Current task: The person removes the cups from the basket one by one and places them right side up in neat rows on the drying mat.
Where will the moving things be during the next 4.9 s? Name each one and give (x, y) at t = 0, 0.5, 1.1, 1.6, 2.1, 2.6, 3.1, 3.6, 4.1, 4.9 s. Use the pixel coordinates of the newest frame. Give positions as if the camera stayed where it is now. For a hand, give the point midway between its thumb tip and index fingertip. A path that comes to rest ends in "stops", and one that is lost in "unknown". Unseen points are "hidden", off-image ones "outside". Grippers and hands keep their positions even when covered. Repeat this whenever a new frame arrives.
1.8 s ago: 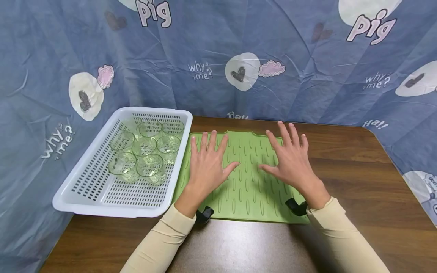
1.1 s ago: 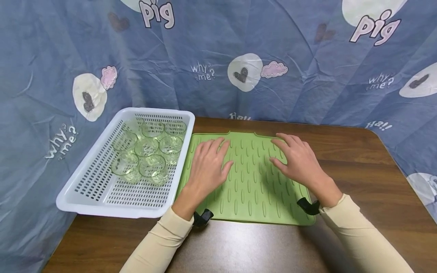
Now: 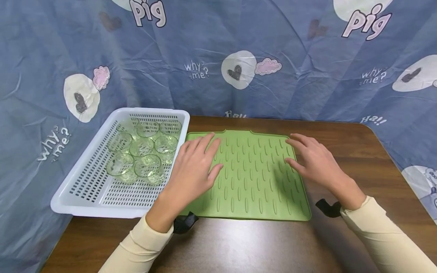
clear green glass cup: (122, 167) (122, 167) (122, 167) (122, 167) (122, 167) (122, 167) (122, 167) (121, 167) (120, 168) (94, 162)
left hand: (215, 152) (193, 147) (173, 146) (150, 147) (132, 146) (114, 158) (114, 163) (120, 165) (120, 165) (92, 156)
right hand: (279, 150) (291, 161) (293, 184) (292, 199) stops

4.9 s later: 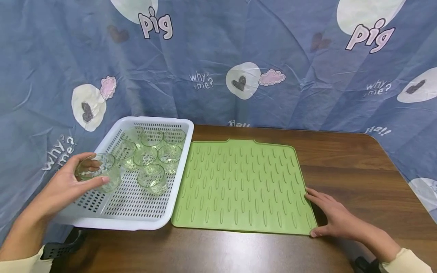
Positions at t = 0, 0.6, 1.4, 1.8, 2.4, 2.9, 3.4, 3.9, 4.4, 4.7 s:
clear green glass cup: (98, 171) (112, 144) (180, 117) (204, 117) (238, 121) (246, 126) (251, 132) (259, 138) (273, 147) (279, 149)
left hand: (96, 165) (113, 142) (180, 112) (202, 110) (235, 116) (241, 121) (247, 129) (255, 134) (269, 142) (275, 145)

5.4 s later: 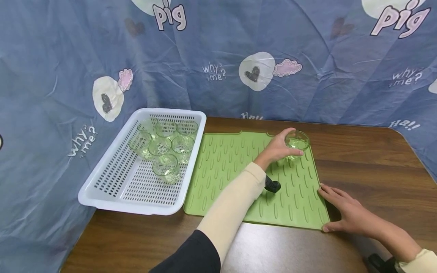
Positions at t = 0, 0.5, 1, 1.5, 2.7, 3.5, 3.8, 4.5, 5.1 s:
left hand: (292, 140) (296, 141) (296, 141) (294, 141) (262, 103) (204, 115) (190, 123) (167, 147) (156, 155)

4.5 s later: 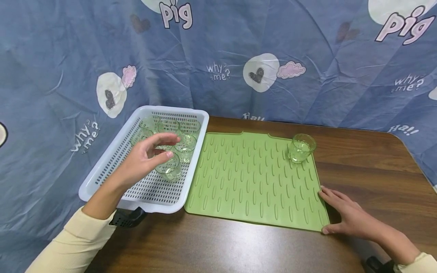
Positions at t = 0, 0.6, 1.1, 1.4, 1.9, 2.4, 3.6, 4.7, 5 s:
clear green glass cup: (169, 167) (169, 167) (169, 167) (169, 167) (170, 166) (170, 168) (172, 170) (165, 161) (157, 153)
left hand: (170, 145) (159, 153) (157, 154) (158, 156) (162, 161) (166, 165) (170, 168) (162, 158) (152, 149)

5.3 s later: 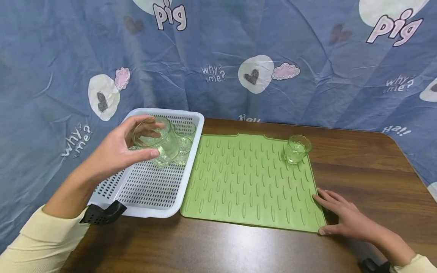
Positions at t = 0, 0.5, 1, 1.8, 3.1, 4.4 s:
clear green glass cup: (157, 140) (182, 115) (217, 101) (248, 109) (266, 142) (272, 145)
left hand: (153, 136) (179, 110) (214, 94) (245, 103) (262, 138) (266, 141)

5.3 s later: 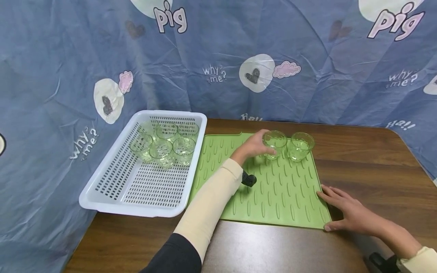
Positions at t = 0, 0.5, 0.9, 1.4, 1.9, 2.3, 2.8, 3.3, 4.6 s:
left hand: (266, 141) (266, 141) (266, 141) (267, 141) (265, 142) (247, 124) (199, 107) (152, 125) (139, 143)

